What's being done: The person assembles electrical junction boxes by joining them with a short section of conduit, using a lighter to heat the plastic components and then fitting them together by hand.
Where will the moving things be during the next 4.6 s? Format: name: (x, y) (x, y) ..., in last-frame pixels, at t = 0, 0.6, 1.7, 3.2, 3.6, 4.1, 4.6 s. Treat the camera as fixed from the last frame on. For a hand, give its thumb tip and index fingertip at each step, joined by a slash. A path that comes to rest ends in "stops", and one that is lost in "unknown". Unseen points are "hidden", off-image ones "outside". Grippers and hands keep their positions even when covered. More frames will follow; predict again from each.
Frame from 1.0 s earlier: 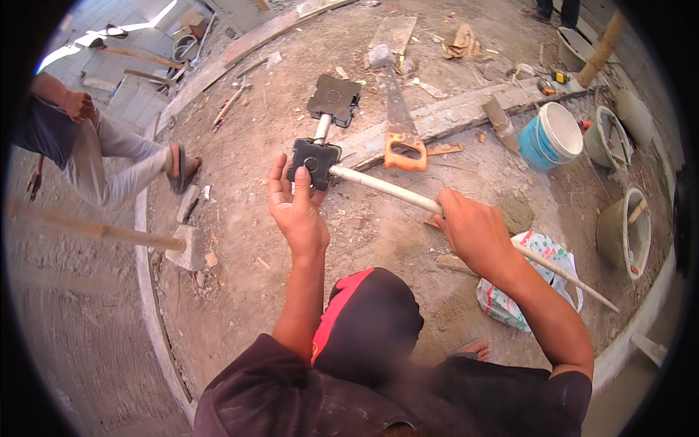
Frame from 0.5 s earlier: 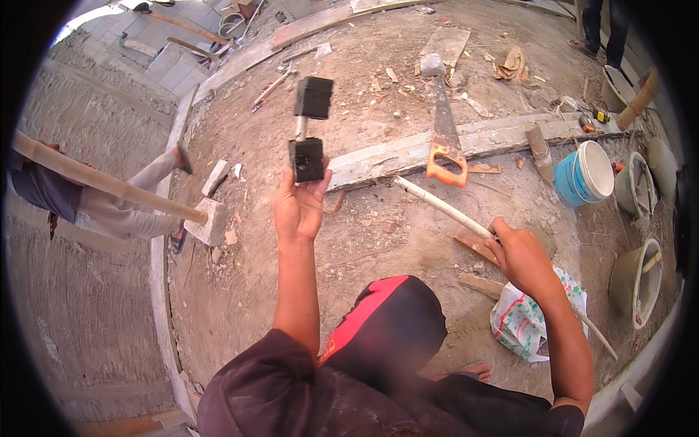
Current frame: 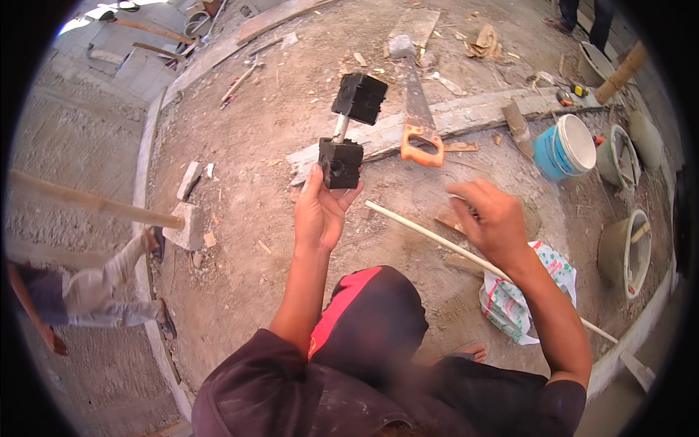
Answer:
pair of black junction boxes joined by short conduit: (342, 129) (398, 150) (446, 182) (426, 110) (591, 198) hidden hidden
left hand: (312, 166)/(335, 154) (354, 173)/(381, 172) (389, 190)/(407, 180) (398, 104)/(401, 107) (593, 135)/(561, 152) unknown
right hand: (459, 203)/(454, 192) (417, 213)/(414, 201) (485, 178)/(484, 167) (544, 349)/(552, 341) (527, 371)/(522, 375) outside unknown

